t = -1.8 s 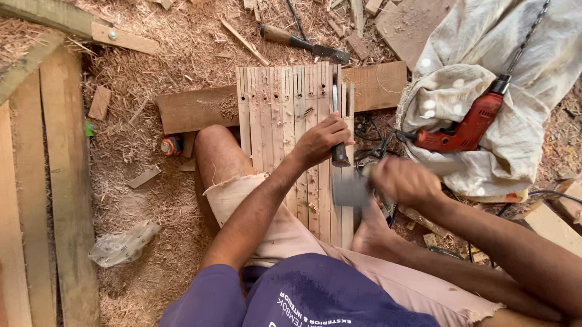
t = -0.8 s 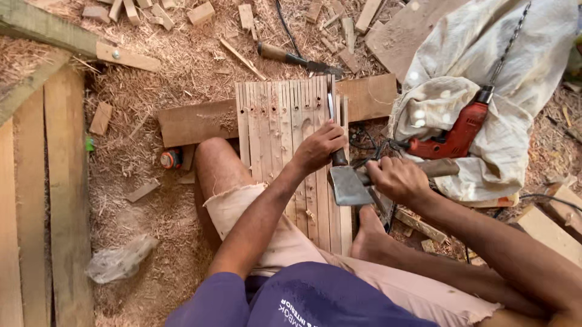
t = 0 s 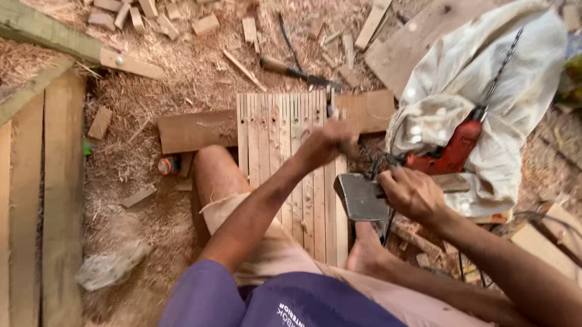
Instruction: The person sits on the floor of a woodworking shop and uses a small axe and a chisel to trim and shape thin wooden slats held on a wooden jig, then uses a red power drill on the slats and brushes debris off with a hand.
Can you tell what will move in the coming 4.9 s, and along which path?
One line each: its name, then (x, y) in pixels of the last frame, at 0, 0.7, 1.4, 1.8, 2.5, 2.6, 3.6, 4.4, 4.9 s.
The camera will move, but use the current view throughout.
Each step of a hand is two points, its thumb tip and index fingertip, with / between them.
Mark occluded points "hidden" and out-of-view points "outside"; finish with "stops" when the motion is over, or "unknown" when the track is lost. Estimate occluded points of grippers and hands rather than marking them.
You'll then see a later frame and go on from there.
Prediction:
small axe with wooden handle: (382, 192) (375, 250) (369, 247) (371, 180) (367, 167) (371, 164) (374, 204) (373, 183) (366, 225)
chisel with dark handle: (340, 129) (330, 144) (330, 138) (332, 130) (332, 119) (331, 108) (336, 142) (331, 132) (331, 130)
left hand: (348, 131)/(346, 136) (335, 158)/(338, 158) (338, 163)/(341, 150) (340, 154)/(342, 146) (346, 133)/(338, 134) (346, 116)/(337, 116) (351, 162)/(344, 162) (348, 163)/(337, 159) (347, 151)/(339, 150)
right hand: (382, 183)/(386, 180) (363, 202)/(368, 202) (357, 192)/(362, 185) (373, 181)/(376, 174) (364, 166)/(368, 164) (373, 159)/(375, 158) (370, 197)/(371, 186) (369, 179)/(374, 175) (359, 185)/(361, 182)

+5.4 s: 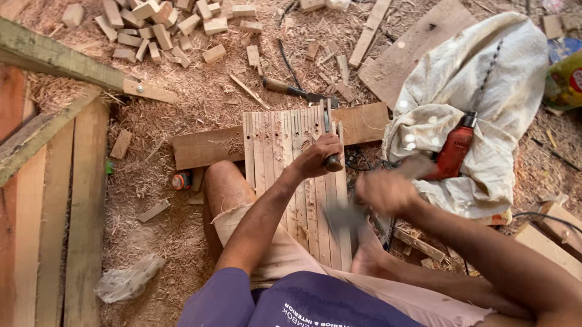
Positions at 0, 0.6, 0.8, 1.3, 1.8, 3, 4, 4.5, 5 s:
small axe with wooden handle: (366, 203) (367, 242) (363, 185) (374, 230) (363, 173) (378, 206) (369, 192) (376, 224) (366, 178)
chisel with dark handle: (329, 141) (329, 139) (329, 135) (329, 136) (331, 127) (331, 143) (329, 136) (329, 137) (331, 130)
left hand: (345, 159)/(337, 157) (348, 167)/(334, 160) (350, 160)/(335, 158) (347, 152)/(336, 154) (346, 142)/(336, 146) (348, 155)/(339, 161) (347, 156)/(337, 158) (343, 154)/(336, 156) (349, 148)/(338, 149)
right hand: (353, 190)/(358, 190) (354, 197)/(360, 198) (360, 187)/(364, 186) (354, 188)/(356, 185) (361, 176)/(362, 170) (371, 188)/(374, 183) (366, 180)/(369, 181) (356, 192)/(359, 186) (364, 175)/(367, 173)

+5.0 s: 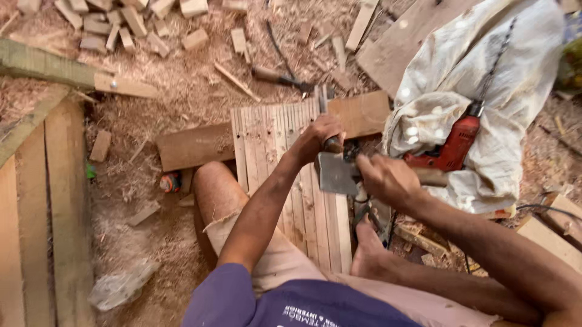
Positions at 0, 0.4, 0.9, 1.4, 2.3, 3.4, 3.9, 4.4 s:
small axe with wooden handle: (366, 175) (368, 188) (373, 157) (439, 67) (368, 71) (403, 59) (471, 56) (437, 56)
chisel with dark handle: (326, 123) (328, 125) (326, 109) (281, 25) (290, 56) (314, 63) (330, 71) (325, 61)
left hand: (347, 142)/(335, 143) (346, 132)/(338, 140) (353, 115)/(338, 122) (303, 0)/(296, 14) (308, 35)/(303, 43) (333, 42)/(333, 52) (346, 48)/(343, 57) (341, 37)/(340, 43)
right hand: (363, 172)/(367, 169) (355, 167)/(359, 165) (371, 147)/(369, 147) (412, 84)/(424, 73) (360, 83)/(361, 77) (378, 65)/(384, 43) (424, 25)/(430, 18) (398, 30)/(405, 7)

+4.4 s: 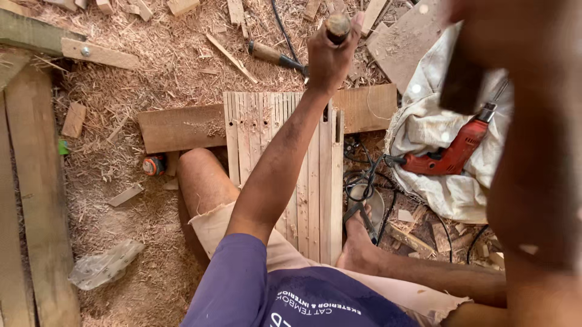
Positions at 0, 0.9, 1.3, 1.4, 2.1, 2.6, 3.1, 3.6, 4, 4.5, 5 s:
small axe with wooden handle: (467, 59) (486, 17) outside outside (463, 19) (444, 6) (441, 17) (435, 19) (420, 34) (397, 47) (409, 117)
chisel with dark handle: (335, 45) (323, 45) (328, 42) (323, 47) (322, 45) (322, 48) (322, 50) (324, 53) (322, 60) (324, 65) (268, 78)
left hand: (357, 19)/(354, 25) outside/(346, 4) outside/(346, 3) outside/(341, 7) outside/(334, 2) outside/(335, 10) outside/(333, 14) outside/(337, 9) (338, 17)/(338, 25) (335, 21)/(329, 35) (290, 56)/(296, 71)
right hand: (427, 23)/outside outside (382, 17)/(395, 8) (403, 22)/(416, 15) (414, 1)/outside outside (395, 0)/outside outside/(396, 1) (362, 11)/(373, 10) (374, 62)/(385, 60) (388, 125)/(395, 125)

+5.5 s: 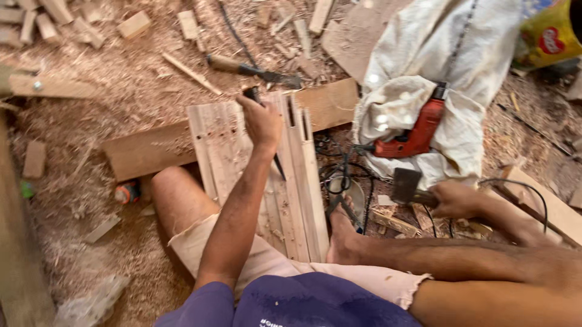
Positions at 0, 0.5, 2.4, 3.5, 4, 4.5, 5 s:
small axe with wooden handle: (427, 195) (410, 190) stops
chisel with dark handle: (266, 134) (300, 132) stops
red power drill: (423, 127) (431, 129) (412, 126) (347, 98) (317, 90) (304, 66) (288, 30)
left hand: (267, 99)/(248, 95) (385, 153)/(383, 146) (335, 20)/(348, 27) (280, 35)/(311, 37) (268, 39)/(303, 39) (274, 32)/(313, 16) (288, 5)/(319, 22)
right hand: (438, 214)/(440, 202) (401, 157)/(396, 160) (388, 88)/(394, 52) (362, 92)/(386, 55) (349, 86)/(372, 44) (348, 83)/(357, 36) (340, 79)/(330, 36)

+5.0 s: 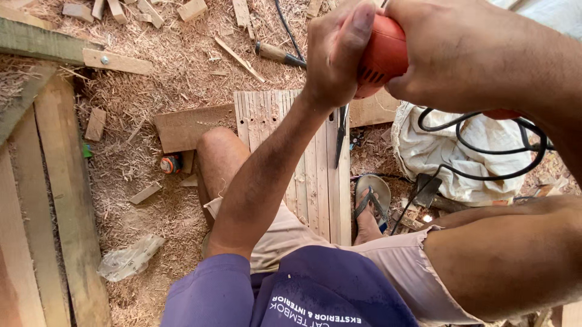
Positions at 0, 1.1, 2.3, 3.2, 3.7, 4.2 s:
red power drill: (387, 56) (405, 57) (415, 63) (412, 60) (402, 58) (401, 60)
left hand: (363, 13)/(386, 27) (393, 5)/(403, 25) (408, 13)/(417, 26) (407, 8)/(412, 23) (392, 20)/(400, 36) (392, 16)/(397, 39)
right hand: (397, 86)/(393, 41) (400, 87)/(408, 38) (413, 94)/(423, 33) (408, 92)/(415, 36) (401, 87)/(401, 39) (403, 85)/(404, 36)

